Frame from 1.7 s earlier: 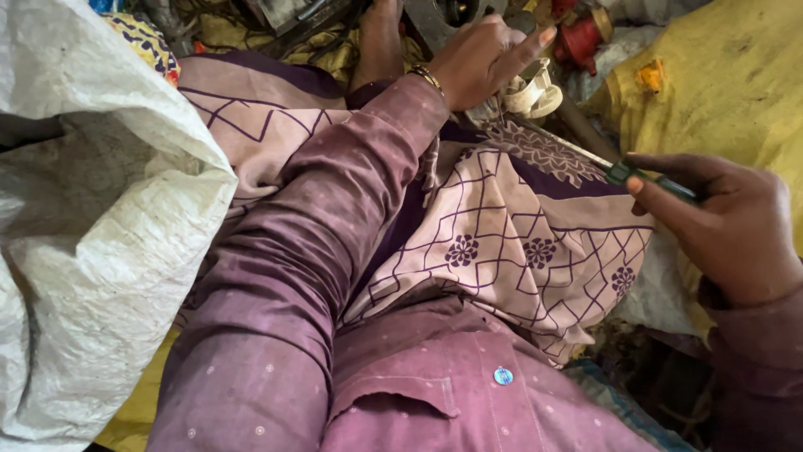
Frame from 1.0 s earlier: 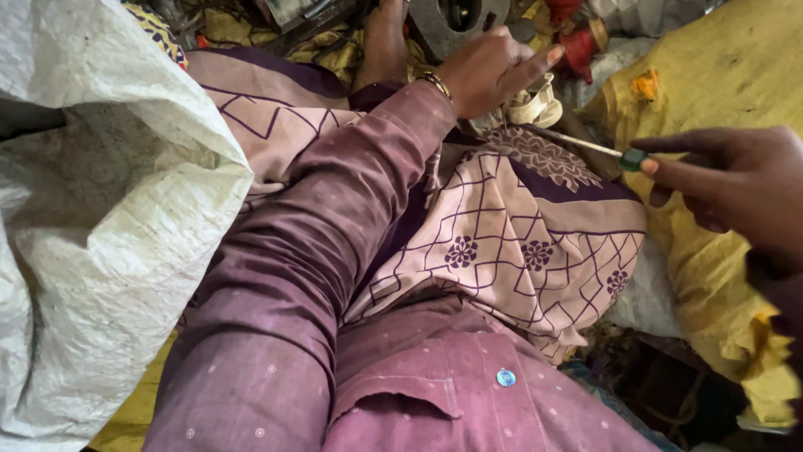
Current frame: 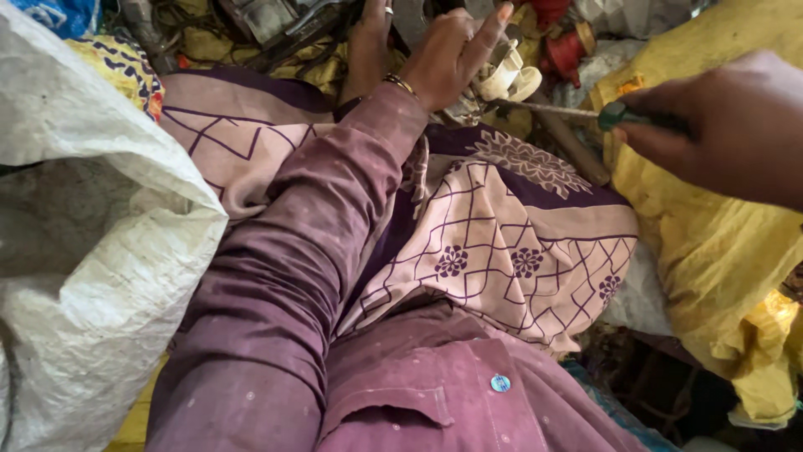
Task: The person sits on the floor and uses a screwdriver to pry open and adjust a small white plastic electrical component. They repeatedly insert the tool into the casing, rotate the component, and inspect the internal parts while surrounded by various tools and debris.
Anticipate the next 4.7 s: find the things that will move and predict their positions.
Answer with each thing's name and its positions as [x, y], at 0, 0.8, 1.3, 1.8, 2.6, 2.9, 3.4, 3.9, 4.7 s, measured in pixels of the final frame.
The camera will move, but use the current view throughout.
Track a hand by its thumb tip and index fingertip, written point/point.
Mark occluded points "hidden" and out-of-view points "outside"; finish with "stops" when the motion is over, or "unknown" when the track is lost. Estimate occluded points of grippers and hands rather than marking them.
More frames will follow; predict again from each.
green-handled screwdriver: [590, 114] [587, 132] [591, 140] [571, 139] [639, 123] [568, 77] [552, 10] stops
wooden-handled hammer: [565, 138] [565, 138] [565, 138] [565, 138] [565, 138] [565, 138] [565, 138] [569, 115] [552, 113]
small metal electric motor: [467, 98] [478, 107] [479, 111] [473, 111] [455, 82] [454, 72] [435, 46] [505, 21] [427, 21]
white plastic gear housing: [508, 75] [520, 85] [518, 91] [512, 87] [497, 37] [480, 24] outside outside [495, 14]
left hand: [502, 25]/[460, 59] [514, 41]/[495, 63] [517, 47]/[488, 74] [503, 35]/[479, 64] [484, 11]/[467, 36] [499, 73]/[472, 1] [462, 84]/outside [551, 88]/outside [445, 75]/outside
right hand: [619, 139]/[630, 111] [622, 157]/[626, 131] [615, 172]/[636, 141] [678, 172]/[622, 133] [636, 144]/[666, 116] [550, 102]/[597, 64] [536, 100]/[563, 72] [508, 107]/[540, 82] [514, 110]/[523, 99]

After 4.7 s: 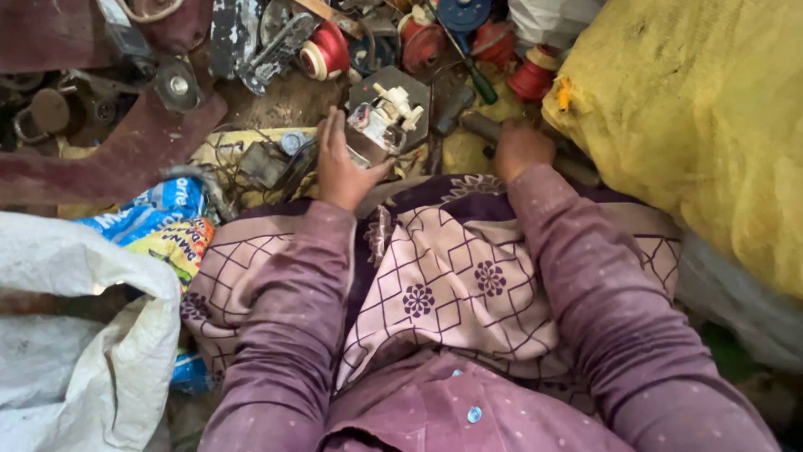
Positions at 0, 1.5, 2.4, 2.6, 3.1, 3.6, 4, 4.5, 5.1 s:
wooden-handled hammer: [504, 138] [461, 84] [485, 116] [487, 111] [483, 108] [492, 111] [491, 111] [483, 120] [492, 106]
small metal electric motor: [373, 133] [362, 133] [378, 134] [369, 150] [369, 150] [369, 150] [369, 150] [369, 150] [373, 143]
white plastic gear housing: [395, 108] [391, 105] [404, 93] [404, 93] [370, 57] [289, 168] outside hidden hidden
left hand: [391, 160]/[339, 107] [388, 155]/[338, 116] [401, 165]/[361, 82] [410, 103]/[371, 54] [351, 59]/[365, 72] [266, 192]/[268, 170] outside [386, 184]/[328, 115] [395, 165]/[351, 115]
right hand: [504, 145]/[510, 131] [445, 117]/[463, 122] [480, 92]/[466, 101] [486, 90]/[462, 103] [487, 89]/[456, 104] [494, 86]/[469, 103] [496, 81]/[466, 101] [484, 96]/[461, 113] [494, 88]/[458, 104]

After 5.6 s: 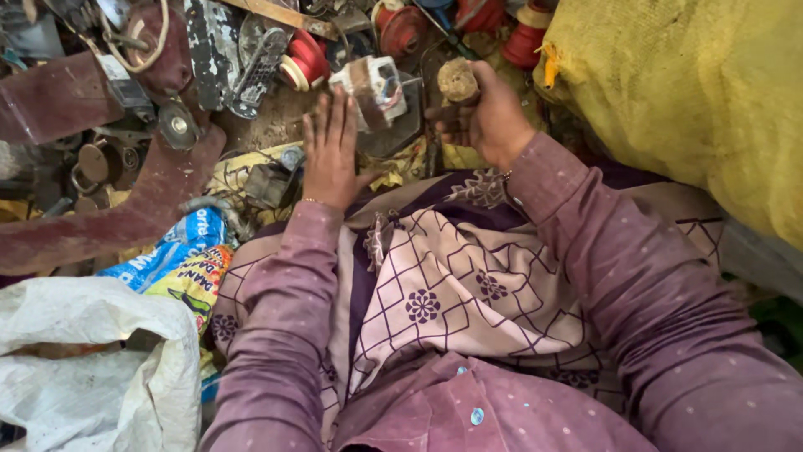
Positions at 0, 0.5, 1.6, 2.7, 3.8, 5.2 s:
small metal electric motor: [369, 93] [366, 98] [375, 106] [368, 108] [365, 116] [379, 109]
left hand: [384, 175]/[347, 97] [366, 131]/[311, 78] [349, 119]/[352, 108] [386, 148]/[389, 143] [384, 162]/[386, 146] [371, 151]/[355, 88]

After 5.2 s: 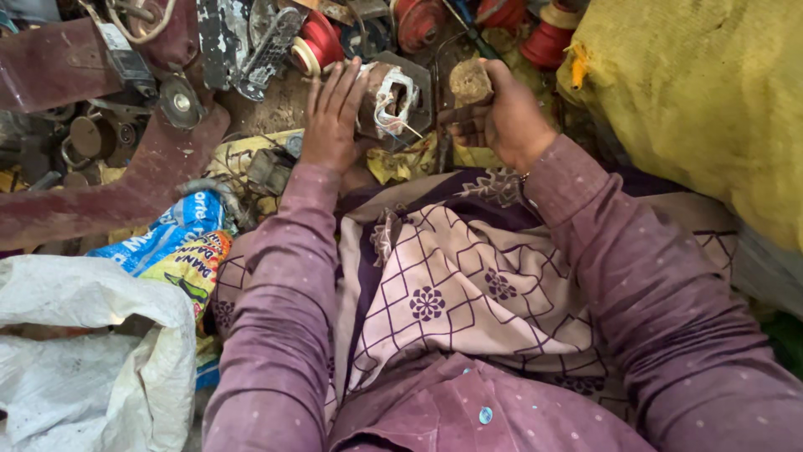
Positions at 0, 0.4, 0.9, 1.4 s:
wooden-handled hammer: [468, 90] [479, 86] [485, 87] [484, 146]
left hand: [374, 143]/[366, 77] [376, 130]/[353, 66] [367, 127]/[331, 80] [303, 137]/[279, 112]
right hand: [488, 62]/[452, 87] [501, 62]/[455, 84] [504, 59]/[461, 88] [473, 121]/[470, 135]

